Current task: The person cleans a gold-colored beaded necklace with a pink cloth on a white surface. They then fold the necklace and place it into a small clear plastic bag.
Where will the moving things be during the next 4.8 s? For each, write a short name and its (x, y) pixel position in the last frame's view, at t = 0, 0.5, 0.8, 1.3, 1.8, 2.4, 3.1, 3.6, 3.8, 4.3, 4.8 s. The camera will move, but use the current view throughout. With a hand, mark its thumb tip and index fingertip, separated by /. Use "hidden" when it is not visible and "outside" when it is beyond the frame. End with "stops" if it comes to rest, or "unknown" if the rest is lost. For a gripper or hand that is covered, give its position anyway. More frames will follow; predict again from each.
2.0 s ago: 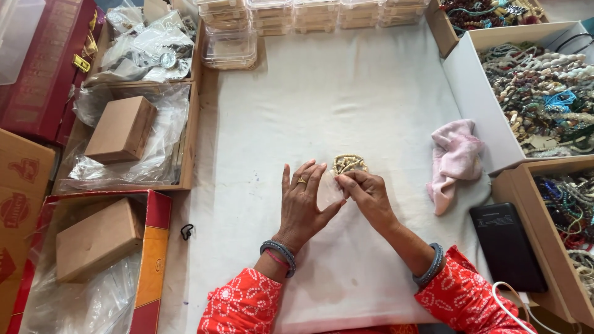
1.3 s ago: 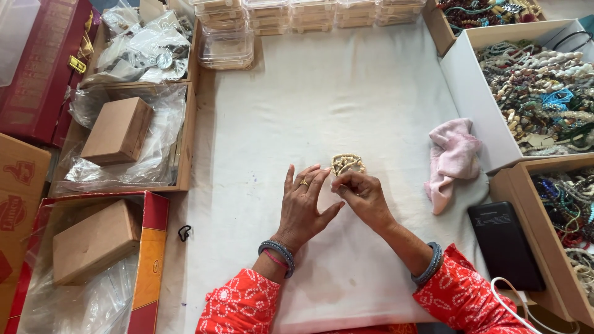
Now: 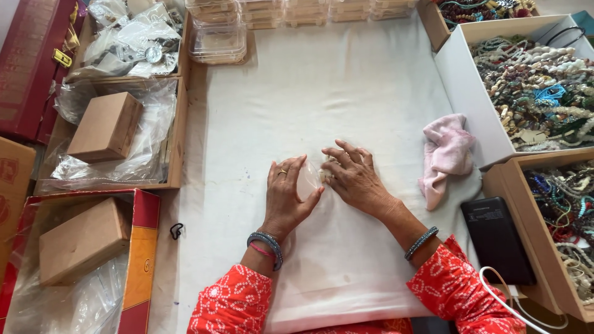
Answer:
gold beaded necklace: (329, 173) (340, 173) (337, 175) (337, 172) (332, 179) (333, 180) (334, 182) (334, 179) (338, 175) (325, 179) (328, 179)
small clear plastic bag: (309, 177) (318, 181) stops
left hand: (322, 188)/(303, 155) (327, 195)/(314, 162) (328, 195)/(317, 161) (328, 196)/(317, 160) (331, 196)/(316, 159) (329, 197)/(309, 157) (329, 198)/(312, 162) stops
right hand: (326, 181)/(321, 167) (331, 175)/(336, 171) (330, 178)/(326, 173) (344, 189)/(334, 155) (329, 186)/(327, 176) (333, 188)/(328, 169) (337, 187)/(337, 181) (330, 188)/(328, 177) (354, 195)/(339, 158) (330, 189)/(326, 172) (343, 192)/(338, 173)

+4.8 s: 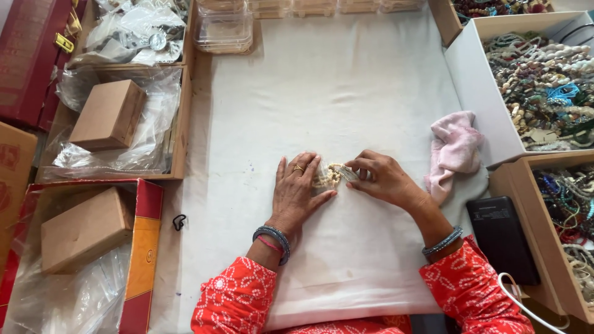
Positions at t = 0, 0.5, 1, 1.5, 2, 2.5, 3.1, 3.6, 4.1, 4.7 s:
right hand: (349, 188)/(345, 168) (341, 193)/(328, 178) (342, 188)/(339, 174) (339, 184)/(342, 174) (343, 188)/(344, 178) (337, 185)/(339, 178) (339, 187)/(338, 178) (339, 191)/(331, 160) (338, 180)/(335, 161) (335, 187)/(327, 171)

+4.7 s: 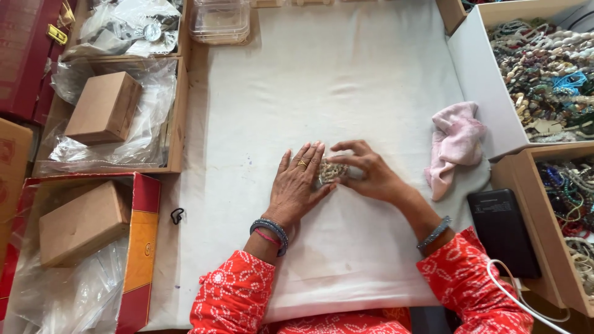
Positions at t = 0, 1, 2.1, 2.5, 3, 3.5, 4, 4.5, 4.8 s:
gold beaded necklace: (331, 172) (330, 167) (328, 172) (325, 171) (323, 170) (317, 171) (314, 174) (314, 181) (316, 181)
small clear plastic bag: (323, 173) (323, 172) (324, 174) (322, 173) (315, 172) (313, 173) (312, 175) (314, 182) (315, 182)
left hand: (337, 186)/(322, 146) (327, 185)/(324, 146) (332, 186)/(324, 147) (333, 186)/(322, 143) (326, 185)/(315, 148) (326, 190)/(319, 147) (328, 189)/(319, 142) (312, 161)/(312, 160) (309, 166)/(312, 155)
right hand: (334, 180)/(326, 163) (333, 182)/(331, 166) (338, 178)/(331, 163) (331, 174)/(324, 162) (328, 177)/(331, 159) (324, 170)/(323, 157) stops

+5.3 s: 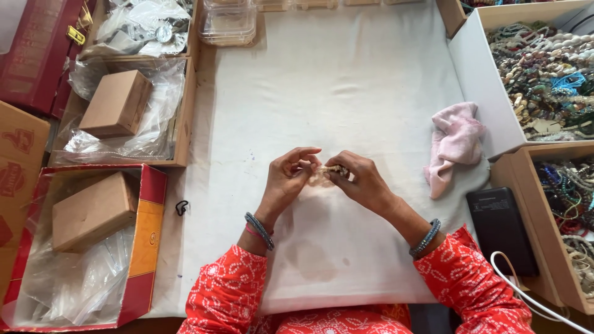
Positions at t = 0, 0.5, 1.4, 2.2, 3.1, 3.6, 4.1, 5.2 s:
gold beaded necklace: (328, 173) (333, 171) (328, 154) (327, 162) (325, 160) (325, 161) (330, 165) (327, 176)
left hand: (314, 166)/(321, 153) (317, 164)/(316, 149) (310, 158)/(318, 153) (315, 160)/(325, 153) (309, 156)/(334, 156) (311, 158)/(331, 152) (314, 162)/(333, 153) (317, 162)/(337, 160)
right hand: (326, 177)/(328, 170) (327, 175)/(328, 164) (340, 163)/(343, 141) (339, 165)/(337, 157) (335, 170)/(334, 151) (340, 163)/(338, 156) (340, 167)/(345, 149) (333, 172)/(331, 158)

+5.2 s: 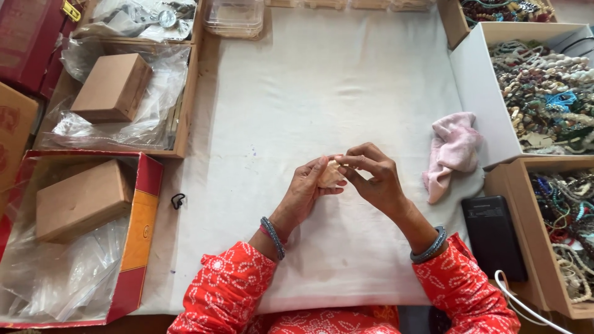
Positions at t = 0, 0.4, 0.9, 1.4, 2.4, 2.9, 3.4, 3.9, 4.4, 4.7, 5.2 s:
left hand: (323, 158)/(342, 157) (330, 162)/(345, 157) (330, 163)/(341, 158) (328, 165)/(329, 166) (326, 163)/(330, 165) (321, 156)/(330, 154) (327, 166)/(332, 162) (320, 158)/(332, 153) (324, 160)/(334, 151) (336, 173)/(333, 148) (342, 182)/(327, 137)
right hand: (339, 169)/(338, 155) (343, 165)/(341, 159) (341, 167)/(339, 161) (339, 172)/(337, 156) (337, 172)/(334, 158) (339, 167)/(338, 165) (350, 160)/(345, 151) (341, 168)/(342, 162) (343, 165)/(335, 166) (348, 167)/(342, 160) (343, 173)/(337, 168)

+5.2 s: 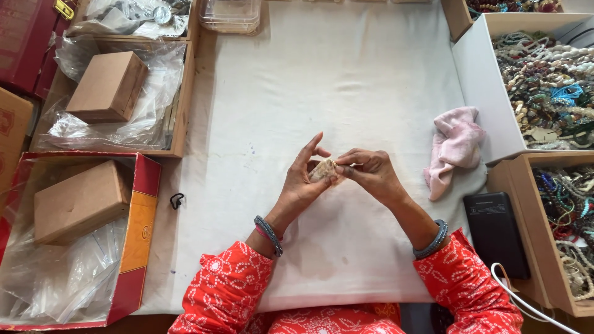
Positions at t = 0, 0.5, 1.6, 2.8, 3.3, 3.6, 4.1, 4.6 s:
gold beaded necklace: (324, 171) (342, 149) (327, 169) (324, 165) (317, 170) (314, 174) (326, 171) (321, 171)
small clear plastic bag: (325, 172) (341, 151) (327, 170) (323, 166) (317, 171) (314, 176) (326, 171) (321, 171)
left hand: (339, 178)/(323, 133) (330, 169)/(321, 147) (325, 163)/(331, 152) (316, 156)/(324, 145) (306, 150)/(320, 142) (305, 151)/(311, 136) (316, 155)/(332, 153) (313, 153)/(327, 152)
right hand: (340, 170)/(333, 165) (364, 148)/(362, 140) (339, 161)/(331, 151) (334, 164)/(340, 148) (325, 172)/(326, 158) (322, 174)/(323, 165) (334, 162)/(335, 159) (328, 169)/(332, 164)

